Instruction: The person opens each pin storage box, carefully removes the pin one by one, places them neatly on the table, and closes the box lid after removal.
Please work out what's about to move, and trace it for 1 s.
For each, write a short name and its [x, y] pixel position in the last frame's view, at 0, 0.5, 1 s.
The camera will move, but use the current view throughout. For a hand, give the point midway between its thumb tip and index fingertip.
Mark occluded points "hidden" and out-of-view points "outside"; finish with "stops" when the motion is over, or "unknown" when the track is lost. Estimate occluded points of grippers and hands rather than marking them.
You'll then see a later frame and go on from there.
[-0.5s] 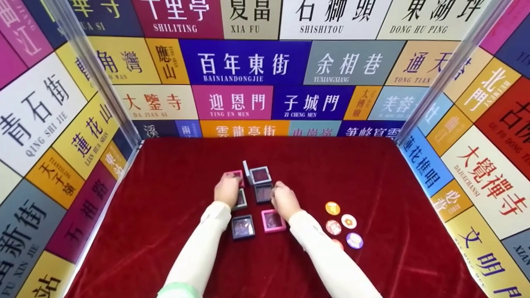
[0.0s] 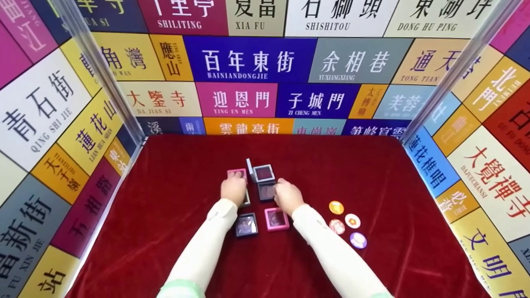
right hand: [282, 191] [254, 173] [263, 172]

